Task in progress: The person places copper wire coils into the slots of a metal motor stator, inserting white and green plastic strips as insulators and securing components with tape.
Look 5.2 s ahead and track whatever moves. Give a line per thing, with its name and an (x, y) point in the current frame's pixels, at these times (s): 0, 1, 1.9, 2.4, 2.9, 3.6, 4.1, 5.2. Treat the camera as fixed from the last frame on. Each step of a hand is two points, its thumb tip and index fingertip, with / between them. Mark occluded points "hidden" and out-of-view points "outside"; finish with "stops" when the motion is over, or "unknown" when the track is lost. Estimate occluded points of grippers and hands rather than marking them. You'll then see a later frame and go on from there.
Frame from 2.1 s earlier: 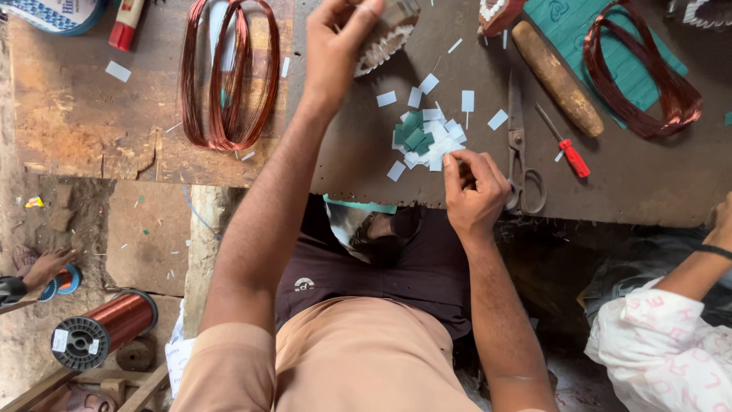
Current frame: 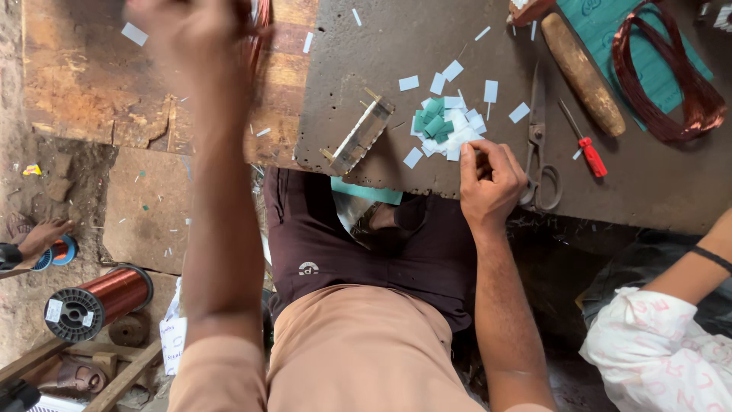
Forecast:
copper wire coil: (256, 34) (404, 229) (412, 230) (410, 249) (406, 224) (390, 217) (451, 211) (394, 148)
left hand: outside (395, 202)/(401, 164) (386, 214)/(386, 230) (342, 221)/(339, 236) (349, 183)/(352, 211) (360, 179)/(366, 209) (360, 115)/(347, 85) (358, 128)/(355, 129)
right hand: (466, 145)/(472, 145) (431, 231)/(420, 223) (427, 244)/(423, 233) (492, 277)/(473, 266) (485, 233)/(470, 242) (381, 243)/(388, 229) (440, 228)/(448, 222) (384, 169)/(391, 161)

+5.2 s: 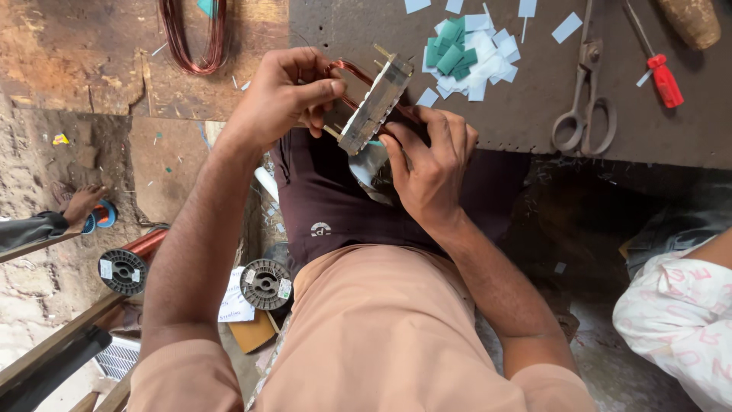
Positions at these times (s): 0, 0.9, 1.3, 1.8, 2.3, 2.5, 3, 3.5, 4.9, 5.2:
copper wire coil: (391, 109) (386, 117) (386, 119) (388, 122) (385, 126) (385, 125) (396, 140) (382, 139) stops
green insulating strip: hidden hidden hidden hidden hidden hidden (442, 59) (431, 143) (388, 117) hidden
left hand: (345, 86)/(342, 87) (354, 94)/(352, 66) (352, 84)/(355, 83) (351, 89)/(364, 78) (353, 88)/(364, 80) (351, 92)/(365, 83) (353, 86)/(355, 63) (386, 197)/(376, 161) (349, 94)/(356, 82) (344, 95)/(362, 83)
right hand: (381, 136)/(388, 126) (402, 126)/(399, 109) (389, 121)/(397, 104) (391, 121)/(395, 105) (395, 118)/(398, 104) (399, 121)/(398, 112) (436, 70)/(453, 50) (444, 148)/(446, 128) (387, 121)/(400, 115) (395, 131)/(389, 109)

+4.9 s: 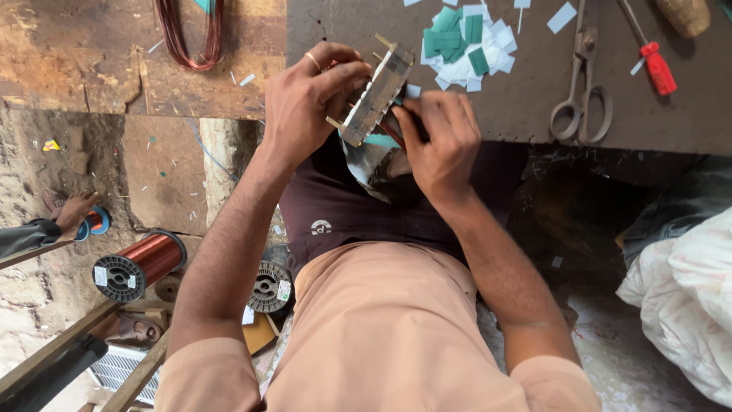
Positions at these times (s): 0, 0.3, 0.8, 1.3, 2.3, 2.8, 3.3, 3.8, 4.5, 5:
copper wire coil: (389, 119) (390, 120) (402, 125) (405, 125) (402, 117) (399, 116) (401, 113) (403, 118) (397, 119) (415, 137)
green insulating strip: (478, 62) (478, 62) (478, 62) (486, 62) (404, 198) (392, 130) (388, 122) hidden hidden hidden
left hand: (359, 80)/(367, 68) (354, 81)/(372, 69) (350, 81)/(365, 69) (328, 90)/(337, 76) (387, 207)/(385, 192) (331, 119)/(354, 99) (333, 118)/(358, 100) (334, 115)/(359, 97) (335, 60)/(335, 47) (349, 82)/(356, 76)
right hand: (396, 108)/(409, 101) (404, 117)/(399, 95) (464, 93)/(462, 81) (489, 67)/(501, 64) (409, 197)/(416, 181) (387, 134)/(395, 123) (386, 132)/(396, 119) (393, 144)/(382, 119) (462, 160)/(451, 156) (489, 180)/(482, 166)

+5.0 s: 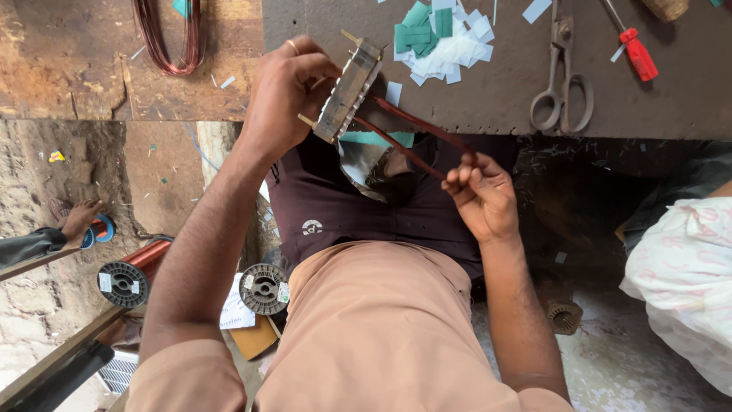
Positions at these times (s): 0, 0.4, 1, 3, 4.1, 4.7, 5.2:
metal motor stator: (349, 90) (358, 83) (376, 67) (365, 96) (360, 99) stops
copper wire coil: (403, 130) (452, 153) (502, 124) (401, 100) (385, 97) (379, 96) (360, 88)
left hand: (331, 79)/(337, 72) (444, 107)/(459, 89) (546, 85)/(516, 84) outside/(334, 13) (339, 93)/(342, 87) (335, 102)/(329, 101) (329, 87)/(322, 72)
right hand: (480, 170)/(472, 156) (503, 180)/(503, 171) (434, 151)/(425, 137) (371, 130)/(371, 119) (368, 130)/(373, 119) (366, 137)/(371, 121) (366, 135)/(363, 119)

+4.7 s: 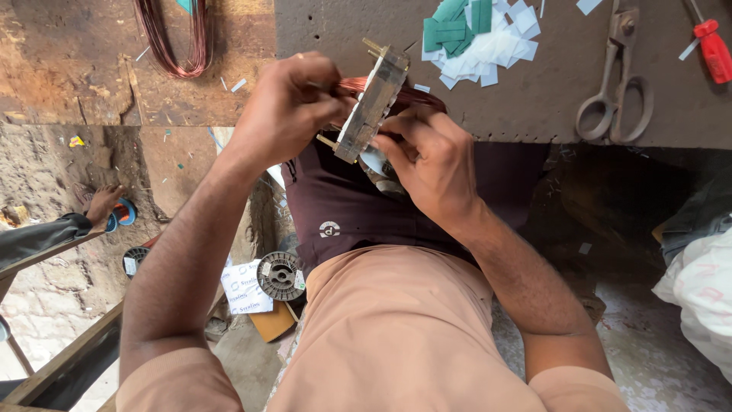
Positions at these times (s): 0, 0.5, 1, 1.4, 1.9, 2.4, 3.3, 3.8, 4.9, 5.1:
copper wire coil: (391, 96) (370, 88) (370, 84) (372, 90) (371, 92) (376, 93) (389, 122) stops
left hand: (344, 103)/(338, 102) (337, 87)/(330, 70) (349, 86)/(354, 78) (350, 88)/(354, 74) (348, 90)/(355, 83) (338, 88)/(340, 75) (358, 89)/(371, 83) (363, 88)/(370, 86) (353, 81)/(358, 79) (357, 91)/(356, 81)
right hand: (376, 142)/(382, 126) (377, 139)/(373, 124) (388, 130)/(386, 128) (379, 151)/(372, 135) (390, 158)/(394, 116) (438, 133)/(454, 89) (403, 111)/(402, 101) (413, 116)/(416, 109) (403, 105)/(399, 90) (404, 106)/(401, 96)

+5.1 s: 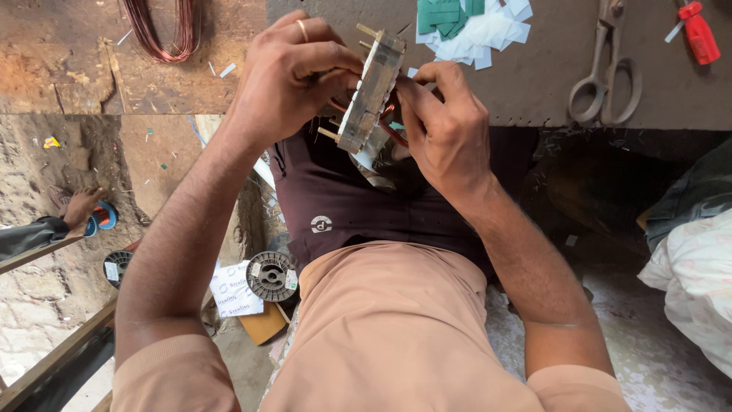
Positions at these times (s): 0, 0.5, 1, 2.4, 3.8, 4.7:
metal motor stator: (371, 93) (371, 92) (363, 88) (366, 89) (350, 102) (382, 78)
copper wire coil: (388, 111) (389, 111) (390, 111) (399, 118) (409, 68) (412, 82)
left hand: (356, 76)/(356, 66) (351, 64)/(361, 60) (357, 64)/(386, 25) (359, 60)/(375, 26) (375, 76)/(365, 30) (385, 62)/outside
right hand: (403, 91)/(400, 80) (403, 89)/(403, 79) (417, 98)/(418, 91) (457, 153)/(455, 135) (463, 93)/(453, 52) (386, 113)/(391, 104)

